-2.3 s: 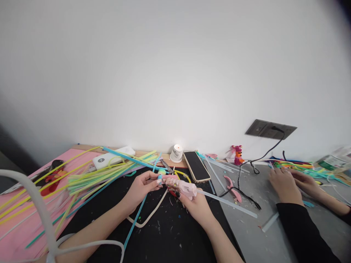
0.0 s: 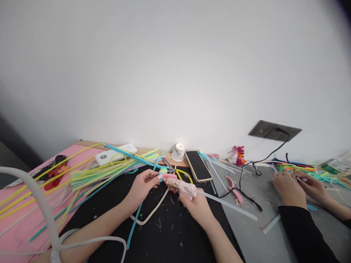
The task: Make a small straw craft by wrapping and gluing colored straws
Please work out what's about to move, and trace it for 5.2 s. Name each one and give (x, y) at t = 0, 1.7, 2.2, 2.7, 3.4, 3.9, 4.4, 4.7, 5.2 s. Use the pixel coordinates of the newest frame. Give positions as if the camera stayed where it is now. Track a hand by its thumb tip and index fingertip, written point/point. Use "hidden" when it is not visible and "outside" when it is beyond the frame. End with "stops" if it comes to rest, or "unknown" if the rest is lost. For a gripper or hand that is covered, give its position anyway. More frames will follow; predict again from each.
pink hot glue gun: (184, 188) hidden hidden (205, 178) (221, 178) (222, 179) (221, 183) (225, 186) (225, 186)
pink and blue straw craft piece: (167, 177) (168, 180) (167, 179) (161, 169) (158, 170) (157, 169) (160, 171) (154, 165) (147, 160)
long blue straw: (137, 216) (137, 216) (137, 216) (137, 216) (137, 216) (137, 216) (137, 216) (137, 216) (132, 206)
left hand: (163, 176)/(161, 177) (164, 180)/(163, 177) (163, 179)/(164, 176) (153, 169)/(152, 166) (148, 170)/(148, 168) (149, 170)/(149, 167) (150, 172)/(151, 169) (145, 168)/(145, 164) (137, 164)/(136, 159)

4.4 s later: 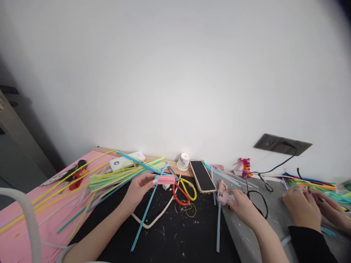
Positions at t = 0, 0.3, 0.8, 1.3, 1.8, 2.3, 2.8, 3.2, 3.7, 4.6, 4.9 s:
pink and blue straw craft piece: (165, 179) (160, 173) (154, 169) (157, 170) (161, 174) (163, 176) stops
long blue straw: (145, 215) (145, 215) (141, 209) (182, 205) (173, 217) (166, 207) (166, 206) (169, 212) (171, 214) stops
left hand: (157, 180)/(157, 177) (152, 176)/(152, 172) (146, 171)/(145, 167) (149, 174)/(149, 170) (154, 179)/(153, 174) (156, 181)/(156, 177) (156, 181)/(155, 177) (156, 182)/(156, 178) (155, 182)/(154, 177) (156, 183)/(156, 179) (155, 182)/(155, 179)
right hand: (233, 203)/(226, 193) (209, 185)/(205, 190) (152, 202)/(144, 203) (189, 173)/(183, 177) (170, 187)/(163, 192) (172, 187)/(164, 190) (170, 190)/(166, 199) (167, 189)/(163, 204) (166, 191)/(166, 206) (164, 193)/(165, 206) (163, 193)/(164, 207)

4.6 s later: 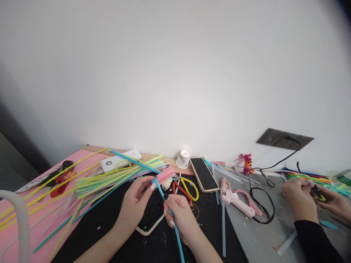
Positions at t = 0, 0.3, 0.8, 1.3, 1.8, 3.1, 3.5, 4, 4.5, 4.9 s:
pink and blue straw craft piece: (164, 175) (164, 176) (165, 178) (166, 180) (167, 182) (170, 186) (168, 188) (166, 187) (168, 194) (170, 196)
long blue straw: (175, 226) (176, 225) (177, 226) (180, 227) (183, 231) (184, 235) (184, 237) (188, 240) (173, 215) (162, 197)
left hand: (155, 185)/(154, 180) (154, 184)/(154, 180) (155, 183)/(155, 179) (155, 186)/(156, 179) (157, 189)/(160, 182) (159, 188)/(163, 183) (164, 194)/(164, 184) (160, 193)/(158, 183) (155, 194)/(160, 189) (157, 196)/(163, 189)
right hand: (165, 196)/(166, 211) (163, 196)/(165, 212) (163, 195)/(164, 211) (166, 195)/(165, 208) (168, 193)/(168, 203) (170, 194)/(168, 193) (169, 195)/(169, 197) (170, 195)/(167, 197) (170, 196)/(168, 187) (167, 196)/(169, 188)

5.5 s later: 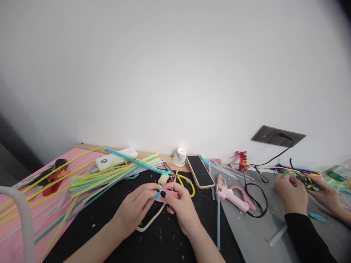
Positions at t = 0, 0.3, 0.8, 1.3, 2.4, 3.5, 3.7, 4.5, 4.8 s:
pink and blue straw craft piece: (167, 195) (167, 196) (167, 196) (167, 197) (167, 197) (167, 201) stops
left hand: (152, 195)/(159, 196) (152, 198)/(159, 198) (152, 198)/(159, 198) (153, 198)/(159, 199) (153, 200)/(162, 197) (153, 202)/(163, 202) (154, 202)/(163, 201) (155, 200)/(161, 206) (155, 201)/(158, 205)

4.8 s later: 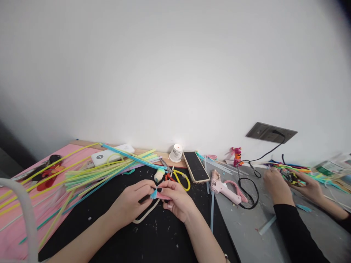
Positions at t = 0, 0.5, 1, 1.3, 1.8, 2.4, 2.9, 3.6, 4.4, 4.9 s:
pink and blue straw craft piece: (161, 195) (157, 178) (150, 170) (140, 162) (147, 167) (150, 170) stops
long blue straw: (154, 194) (155, 190) (165, 197) (175, 204) (170, 207) (171, 205) (155, 187) stops
left hand: (151, 194)/(154, 198) (152, 185)/(143, 182) (146, 179)/(141, 178) (137, 172)/(134, 171) (143, 177)/(136, 176) (148, 179)/(142, 179) (147, 181)/(141, 180) (146, 181)/(140, 179) (145, 179)/(143, 179) (146, 179)/(144, 178)
right hand: (158, 189)/(160, 187) (154, 192)/(156, 183) (161, 185)/(161, 183) (179, 171)/(178, 173) (166, 180)/(166, 178) (164, 183)/(162, 180) (157, 190)/(157, 194) stops

